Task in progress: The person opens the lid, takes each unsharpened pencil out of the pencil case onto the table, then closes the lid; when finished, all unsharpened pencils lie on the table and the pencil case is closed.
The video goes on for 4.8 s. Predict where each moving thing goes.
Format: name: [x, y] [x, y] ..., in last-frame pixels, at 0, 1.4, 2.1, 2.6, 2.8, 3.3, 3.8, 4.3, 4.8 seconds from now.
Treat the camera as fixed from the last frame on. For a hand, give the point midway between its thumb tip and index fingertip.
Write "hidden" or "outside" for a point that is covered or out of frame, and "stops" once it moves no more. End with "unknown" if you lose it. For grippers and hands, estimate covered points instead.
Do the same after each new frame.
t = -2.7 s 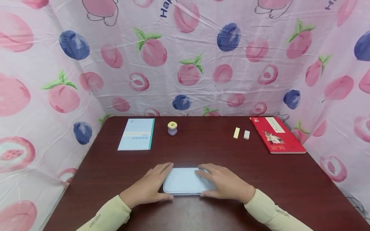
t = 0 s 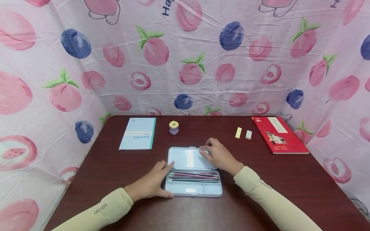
light blue pencil case: [194, 172] [186, 161] stops
dark blue pencil with eraser: hidden hidden hidden hidden hidden [187, 160] [192, 159] [214, 158] [227, 159]
left hand: [178, 178] [172, 171] stops
right hand: [203, 151] [207, 163] [206, 166] [206, 166] [207, 166] [207, 165] [212, 161] [236, 160] [250, 161]

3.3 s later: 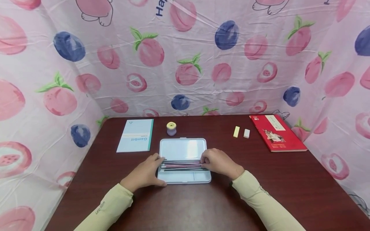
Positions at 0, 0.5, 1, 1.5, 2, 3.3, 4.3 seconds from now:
dark blue pencil with eraser: [184, 160] [190, 160] [212, 158] [225, 158] stops
right hand: [205, 166] [210, 161] [234, 159] [248, 160] [248, 159] [241, 157] [204, 166]

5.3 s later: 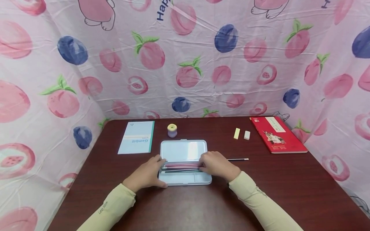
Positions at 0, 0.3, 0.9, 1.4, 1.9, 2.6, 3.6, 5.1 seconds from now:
red pencil: hidden hidden hidden hidden hidden [184, 166] [187, 165] [229, 167]
right hand: [202, 169] [202, 168] [202, 168] [203, 170] [203, 169] [202, 168] [208, 165] [250, 169]

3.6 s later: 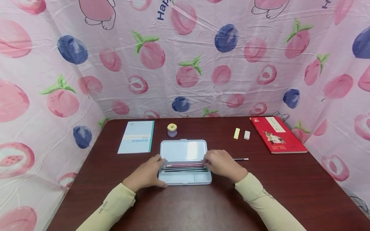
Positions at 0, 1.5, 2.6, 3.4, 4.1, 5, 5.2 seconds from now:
red pencil: [187, 164] [229, 166] [232, 168] stops
right hand: [208, 165] [250, 168] [249, 170] [239, 162] [210, 163] [207, 167] [207, 167]

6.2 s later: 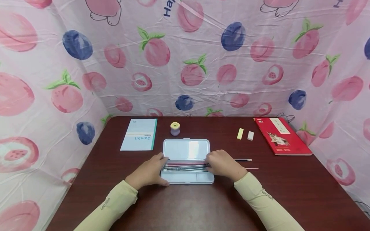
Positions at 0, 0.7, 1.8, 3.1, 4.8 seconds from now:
dark green pencil: [187, 167] [187, 167] [193, 167] [231, 175] [236, 175]
right hand: [210, 167] [210, 167] [217, 166] [256, 175] [259, 176]

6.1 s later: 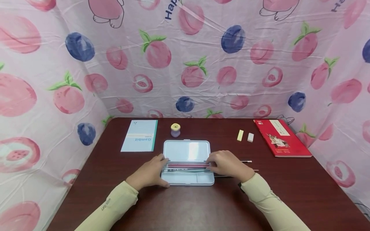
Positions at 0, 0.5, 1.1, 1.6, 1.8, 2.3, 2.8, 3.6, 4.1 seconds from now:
dark pencil: hidden hidden hidden hidden hidden [187, 166] [187, 165] [193, 166] [209, 166]
right hand: [210, 167] [208, 170] [207, 169] [207, 169] [207, 168] [207, 167] [207, 168] [215, 167] [230, 169]

